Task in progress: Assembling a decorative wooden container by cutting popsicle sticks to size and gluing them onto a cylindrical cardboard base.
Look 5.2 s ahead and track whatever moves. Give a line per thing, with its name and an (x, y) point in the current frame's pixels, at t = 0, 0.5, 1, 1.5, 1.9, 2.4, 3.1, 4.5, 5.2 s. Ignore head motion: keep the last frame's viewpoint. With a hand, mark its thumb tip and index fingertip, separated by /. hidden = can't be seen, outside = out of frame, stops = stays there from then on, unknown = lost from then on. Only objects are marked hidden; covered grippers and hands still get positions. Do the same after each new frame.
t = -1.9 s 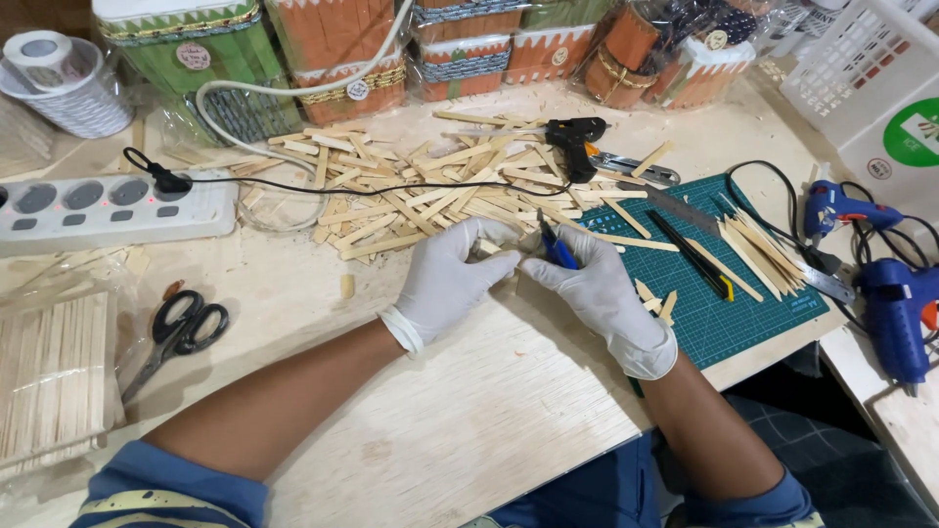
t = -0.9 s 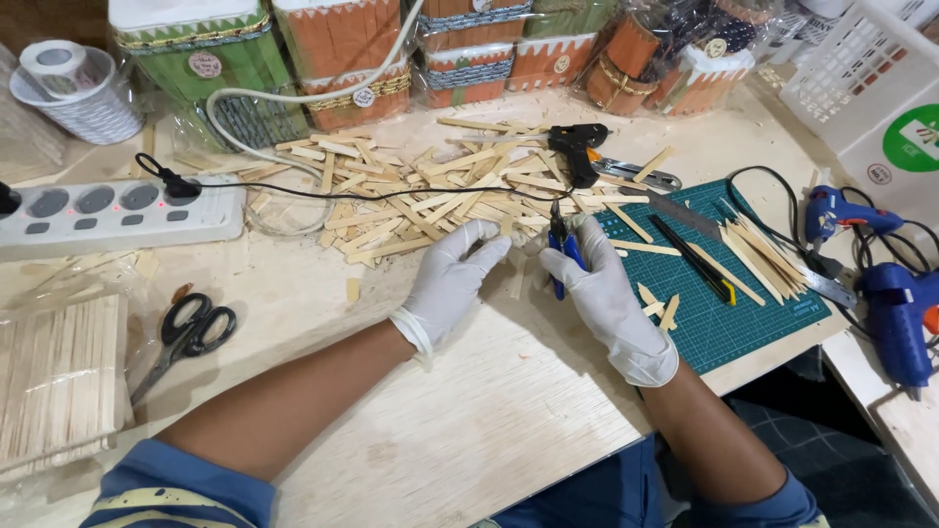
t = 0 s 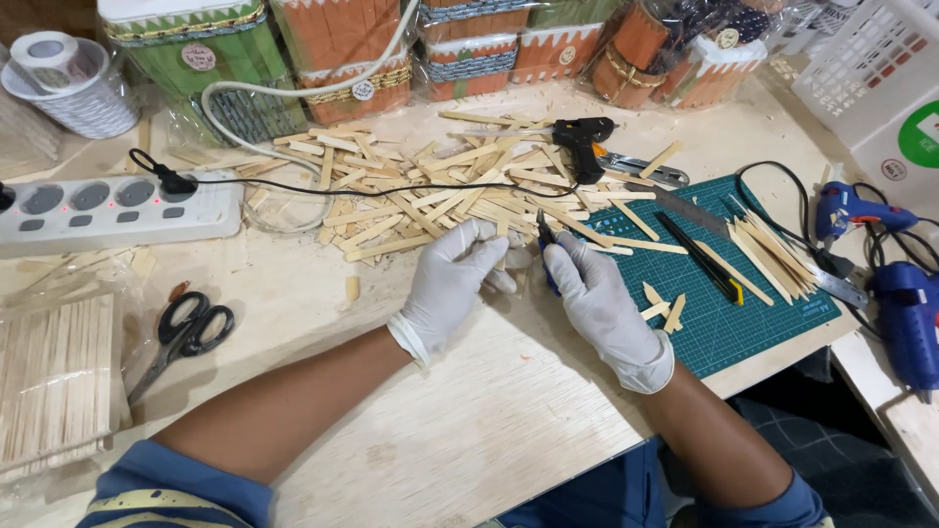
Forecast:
blue-handled cutting pliers: (549, 243) (542, 240) (567, 245) (573, 239) (554, 246) (535, 248) (535, 260) stops
short popsicle stick piece: (502, 230) (509, 235) (509, 248) (518, 241) (507, 243) (501, 235) (505, 241) stops
left hand: (510, 243)/(514, 243) (508, 248)/(517, 248) (526, 253)/(523, 239) (523, 236)/(510, 211) (510, 240)/(514, 237) (494, 243)/(508, 252) (499, 249)/(511, 258) stops
right hand: (542, 245)/(536, 267) (542, 251)/(542, 275) (520, 258)/(530, 259) (523, 253)/(524, 250) (514, 260)/(516, 256) (540, 261)/(544, 263) (526, 267)/(536, 262) (526, 261)/(528, 265) (528, 264)/(529, 259)

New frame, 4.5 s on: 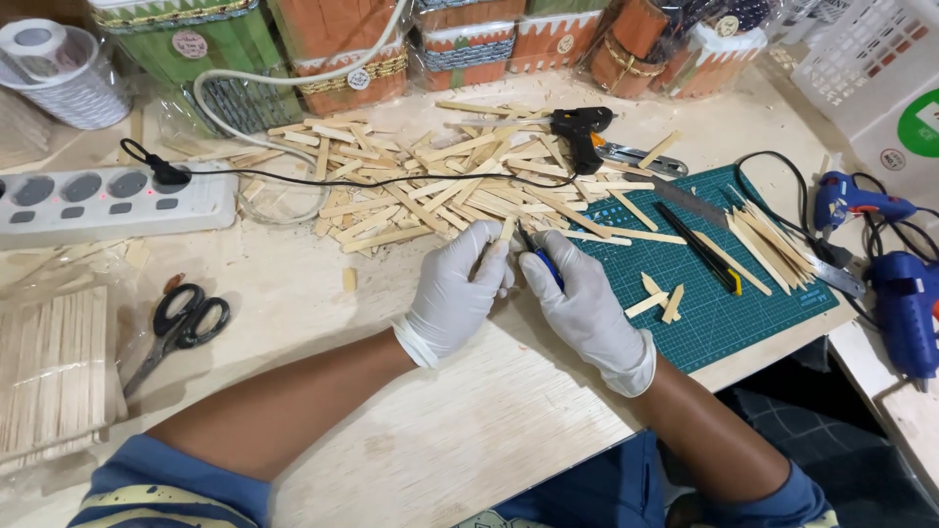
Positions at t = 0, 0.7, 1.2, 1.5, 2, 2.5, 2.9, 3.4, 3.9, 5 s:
blue-handled cutting pliers: (537, 255) (535, 252) (537, 255) (540, 258) (567, 239) (553, 232) (533, 250) stops
short popsicle stick piece: (505, 235) (507, 235) (508, 237) (512, 241) (521, 259) (507, 224) (504, 224) stops
left hand: (499, 240)/(514, 246) (503, 242)/(514, 249) (507, 246)/(519, 252) (508, 247)/(520, 254) (522, 262)/(527, 272) (513, 232)/(513, 244) (508, 233)/(509, 235) stops
right hand: (525, 251)/(527, 256) (527, 254)/(528, 249) (527, 257)/(534, 265) (532, 255)/(539, 268) (524, 249)/(528, 243) (538, 247)/(545, 233) (528, 258)/(537, 252) (524, 262)/(536, 259) (525, 261)/(536, 254) (530, 255)/(525, 254)

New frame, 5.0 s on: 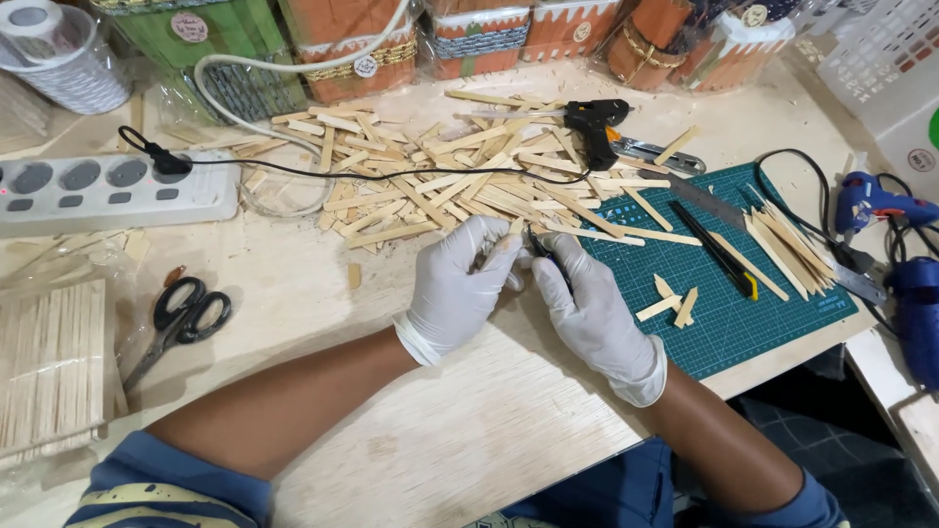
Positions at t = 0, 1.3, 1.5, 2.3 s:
right hand: (540, 257)/(535, 255) (543, 260)/(532, 263) (542, 265)/(533, 265) (544, 266)/(536, 288)

